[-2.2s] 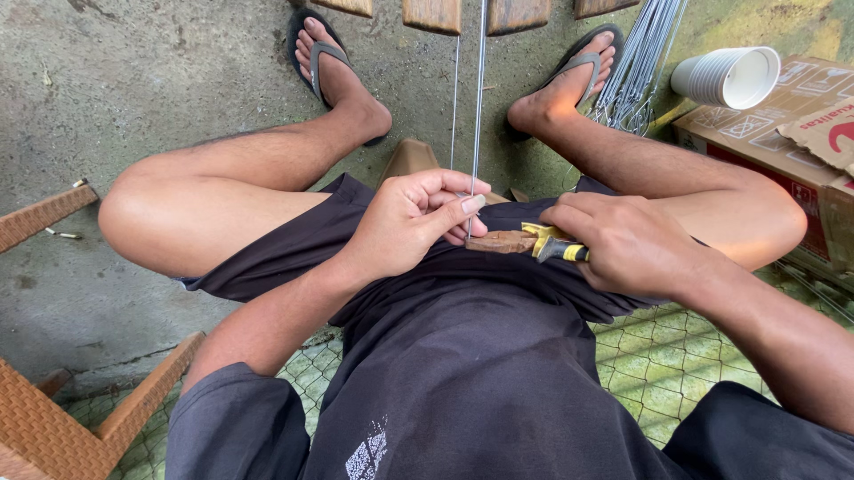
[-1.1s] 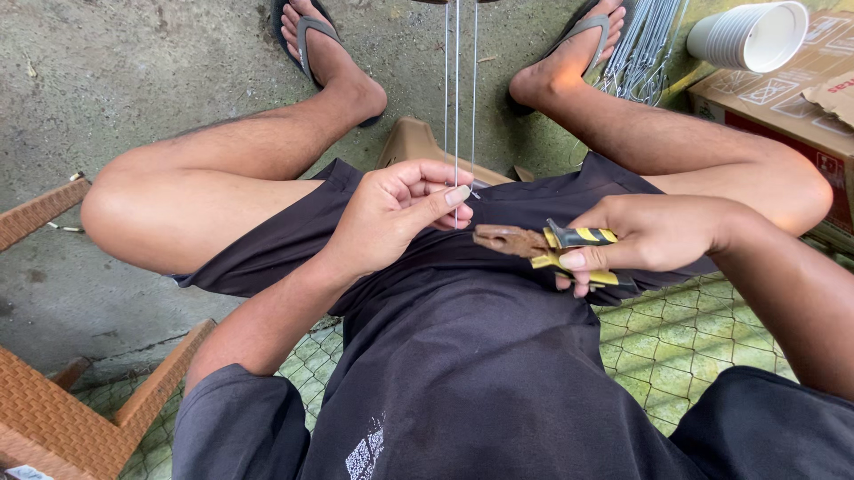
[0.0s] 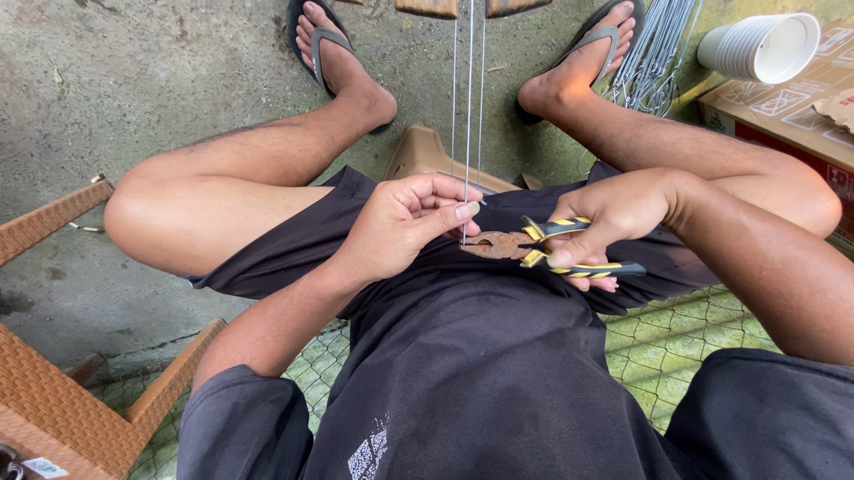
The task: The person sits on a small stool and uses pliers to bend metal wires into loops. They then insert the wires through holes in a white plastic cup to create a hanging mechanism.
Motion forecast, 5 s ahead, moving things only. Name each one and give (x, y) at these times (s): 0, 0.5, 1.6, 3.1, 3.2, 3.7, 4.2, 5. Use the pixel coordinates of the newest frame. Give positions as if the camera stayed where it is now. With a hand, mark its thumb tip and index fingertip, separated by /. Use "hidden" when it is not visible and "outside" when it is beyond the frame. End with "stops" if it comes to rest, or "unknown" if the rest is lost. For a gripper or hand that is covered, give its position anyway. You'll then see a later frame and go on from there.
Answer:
yellow and black pliers: (536, 247) (535, 246) (566, 213) outside stops
three-strand metal wire hanger: (468, 93) (469, 94) (470, 10) outside outside outside outside outside
white plastic cup: (782, 48) (782, 48) (782, 48) (782, 48) (782, 48) (789, 47) (809, 44) (700, 118)
left hand: (464, 209)/(477, 199) (461, 214)/(473, 203) (463, 202)/(473, 195) (457, 209)/(463, 186) (463, 209)/(468, 186) (466, 209)/(471, 188) (467, 208)/(473, 180) (474, 225)/(472, 167)
right hand: (556, 267)/(583, 284) (545, 290)/(576, 260) (578, 242)/(596, 224) outside outside (822, 52)/(836, 59) outside (743, 138)/(743, 118)

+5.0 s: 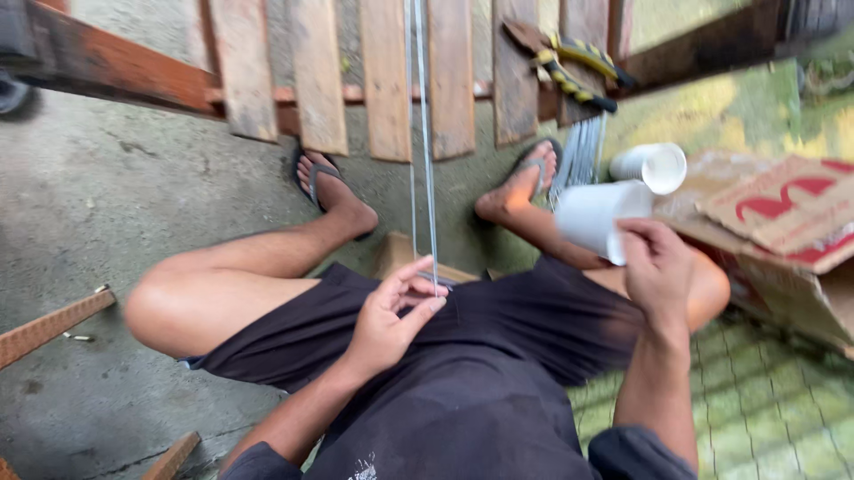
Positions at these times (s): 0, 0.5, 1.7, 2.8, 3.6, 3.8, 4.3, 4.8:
three-strand metal wire hanger: (423, 127) (429, 185) (426, 194) (429, 206) (431, 202) stops
white plastic cup: (603, 219) (474, 304) (445, 333) (438, 323) (430, 309) stops
left hand: (437, 304)/(433, 259) (439, 316)/(440, 282) (424, 319)/(423, 277) (415, 318)/(424, 299) stops
right hand: (628, 232)/(625, 218) (511, 309)/(505, 305) (427, 288)/(423, 280) (435, 296)/(432, 291) (439, 302)/(445, 296) (440, 301)/(446, 293) (440, 301)/(447, 299) (439, 301)/(446, 302)

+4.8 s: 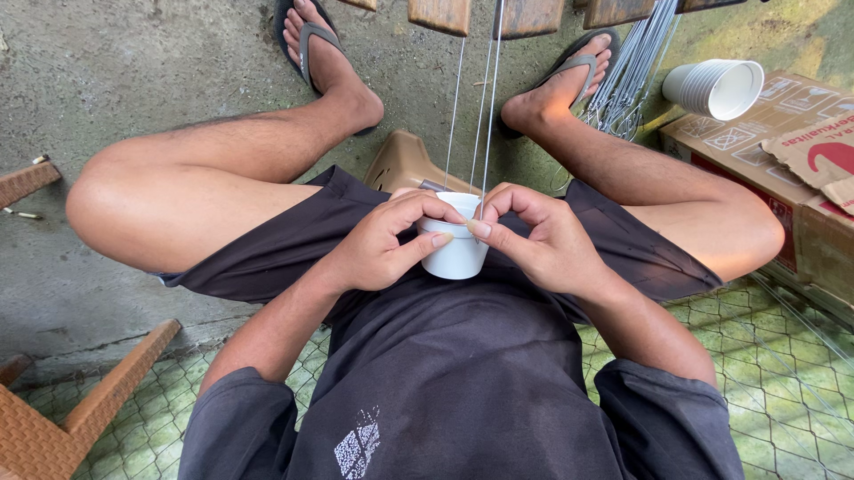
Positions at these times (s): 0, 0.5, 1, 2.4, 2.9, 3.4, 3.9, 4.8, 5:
three-strand metal wire hanger: (484, 93) (485, 93) (483, 90) (485, 92) (484, 74) (492, 41) (488, 70) (485, 52) (487, 47)
white plastic cup: (454, 237) (455, 240) (455, 240) (458, 237) (459, 243) (466, 248) (466, 251) (466, 275) (466, 275)
left hand: (443, 239)/(456, 220) (444, 241)/(460, 222) (443, 240)/(457, 221) (456, 244)/(470, 222) (457, 242)/(465, 223) (469, 239)/(478, 227) (469, 241)/(477, 228) (468, 256)/(478, 247) (466, 255)/(476, 246)
right hand: (478, 230)/(483, 231) (479, 229)/(485, 230) (477, 230)/(483, 230) (484, 234)/(493, 233) (479, 235)/(489, 233) (486, 238)/(492, 234) (488, 238)/(499, 225) (487, 252)/(491, 238) (484, 249)/(485, 235)

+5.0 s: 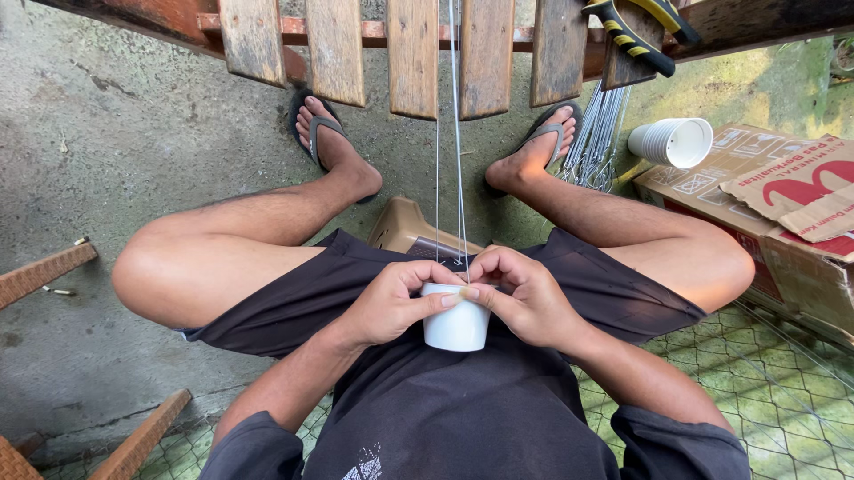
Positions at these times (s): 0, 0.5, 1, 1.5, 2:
left hand: (454, 299)/(463, 291) (452, 309)/(450, 293) (460, 301)/(449, 292) (448, 310)/(445, 300) (441, 312)/(438, 303)
right hand: (469, 292)/(469, 280) (461, 291)/(464, 281) (476, 267)/(473, 262) (461, 224)/(452, 213) (449, 218)/(445, 220)

